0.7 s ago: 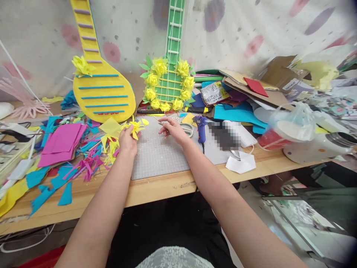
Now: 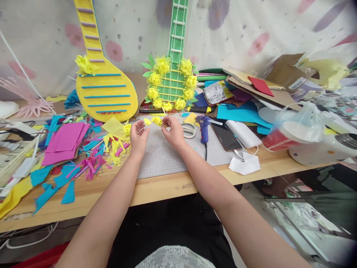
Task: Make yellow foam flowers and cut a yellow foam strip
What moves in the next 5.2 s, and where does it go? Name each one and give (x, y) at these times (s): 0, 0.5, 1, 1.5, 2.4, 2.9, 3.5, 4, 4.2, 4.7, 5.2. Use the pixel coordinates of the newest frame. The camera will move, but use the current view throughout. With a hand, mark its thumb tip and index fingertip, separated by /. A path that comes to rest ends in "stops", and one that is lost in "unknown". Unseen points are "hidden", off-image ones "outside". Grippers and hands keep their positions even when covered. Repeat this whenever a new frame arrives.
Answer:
yellow foam flower: (157, 121) (153, 128) (153, 128) (153, 129) (157, 127) (159, 126) (159, 127) (158, 128) (149, 121) stops
thin wooden skewer: (167, 116) hidden hidden hidden hidden hidden hidden (167, 116) (168, 114) (149, 129) (150, 129)
left hand: (149, 127)/(143, 122) (150, 128)/(149, 123) (150, 130)/(151, 124) (148, 131)/(150, 126) (150, 130)/(147, 125) (151, 128)/(151, 125) (157, 132)/(154, 126) (154, 132)/(147, 129) (148, 129)/(139, 129) (147, 128)/(139, 125) (148, 127)/(140, 124)
right hand: (163, 126)/(162, 123) (161, 130)/(158, 129) (161, 130)/(159, 129) (160, 131)/(157, 130) (160, 127)/(163, 120) (161, 127)/(165, 118) (161, 127)/(163, 119) (161, 123)/(162, 121) (167, 116)/(166, 118) (155, 131)/(156, 133) (155, 130)/(157, 134)

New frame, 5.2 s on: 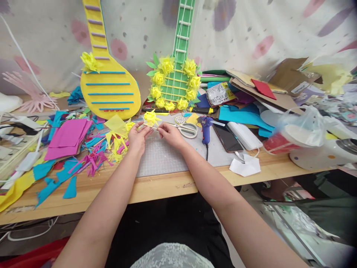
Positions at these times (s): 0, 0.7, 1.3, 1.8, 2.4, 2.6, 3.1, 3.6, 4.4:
left hand: (151, 126)/(143, 122) (146, 126)/(136, 129) (147, 126)/(141, 128) (146, 127)/(138, 129) (151, 129)/(146, 128) (150, 128)/(144, 128) (148, 127)/(138, 130) stops
right hand: (158, 129)/(159, 133) (152, 133)/(155, 134) (154, 131)/(156, 136) (152, 131)/(155, 135) (161, 132)/(161, 123) (160, 131)/(161, 123) (154, 130)/(158, 132) stops

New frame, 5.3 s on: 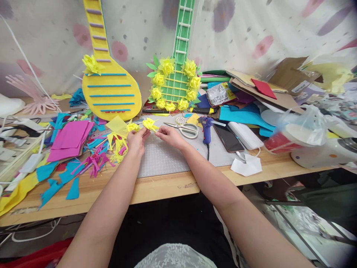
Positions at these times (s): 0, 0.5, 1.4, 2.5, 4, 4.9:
yellow foam flower: (149, 124) (149, 124) (150, 124) (148, 123) (157, 130) (160, 125)
thin wooden skewer: (154, 131) (154, 131) (156, 132) (156, 135) (164, 131) (167, 127)
left hand: (146, 128)/(138, 129) (148, 129)/(138, 129) (147, 128)/(138, 129) (144, 126)/(135, 128) (154, 130)/(145, 129) (157, 128)/(152, 130)
right hand: (155, 134)/(160, 137) (156, 133)/(160, 136) (156, 134)/(161, 136) (159, 140)/(160, 140) (163, 132)/(161, 127) (164, 127)/(166, 129)

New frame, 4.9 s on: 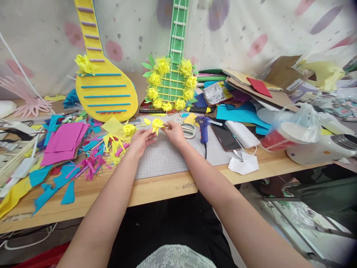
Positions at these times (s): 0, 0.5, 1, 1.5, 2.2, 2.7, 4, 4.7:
thin wooden skewer: (164, 127) (163, 125) (163, 123) (163, 123) (162, 127) (160, 131) (156, 130) (154, 134)
left hand: (154, 129)/(149, 131) (153, 129)/(145, 130) (148, 126)/(145, 130) (148, 126)/(145, 128) (150, 128)/(141, 123) (147, 128)/(142, 122) (145, 130)/(139, 122) (145, 126)/(142, 126)
right hand: (162, 128)/(163, 129) (161, 126)/(162, 127) (159, 127)/(162, 129) (159, 128)/(163, 130) (156, 129)/(163, 133) (154, 133)/(163, 135) (155, 132)/(159, 135) (161, 129)/(158, 130)

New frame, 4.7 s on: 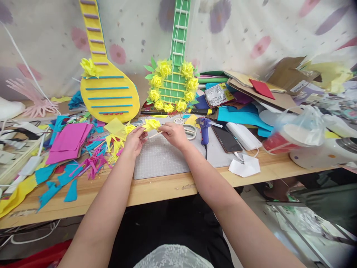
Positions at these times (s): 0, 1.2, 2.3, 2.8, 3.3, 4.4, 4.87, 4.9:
thin wooden skewer: (155, 135) (141, 126) (161, 126) (160, 126) (160, 128) (158, 130) (154, 131) (155, 131)
left hand: (146, 127)/(144, 127) (145, 128)/(139, 125) (150, 132)/(150, 129) (149, 129)/(151, 129) (148, 131)/(148, 128) (151, 130)/(143, 126) (149, 129)/(138, 128) (149, 129)/(138, 128)

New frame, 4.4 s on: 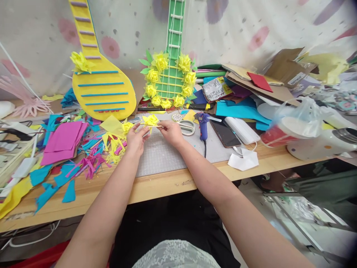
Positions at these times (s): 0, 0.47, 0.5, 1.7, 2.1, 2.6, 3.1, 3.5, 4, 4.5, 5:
thin wooden skewer: (156, 127) (152, 128) (152, 128) (149, 126) (148, 127) (154, 130) stops
right hand: (159, 127)/(155, 127) (155, 130)/(153, 128) (156, 130)/(153, 128) (155, 125)/(157, 126) (152, 127)/(157, 128) (153, 126)/(155, 123) (156, 126)/(157, 121) (154, 130)/(155, 121) (151, 134)/(154, 126) (150, 133)/(154, 128) (156, 131)/(160, 129)

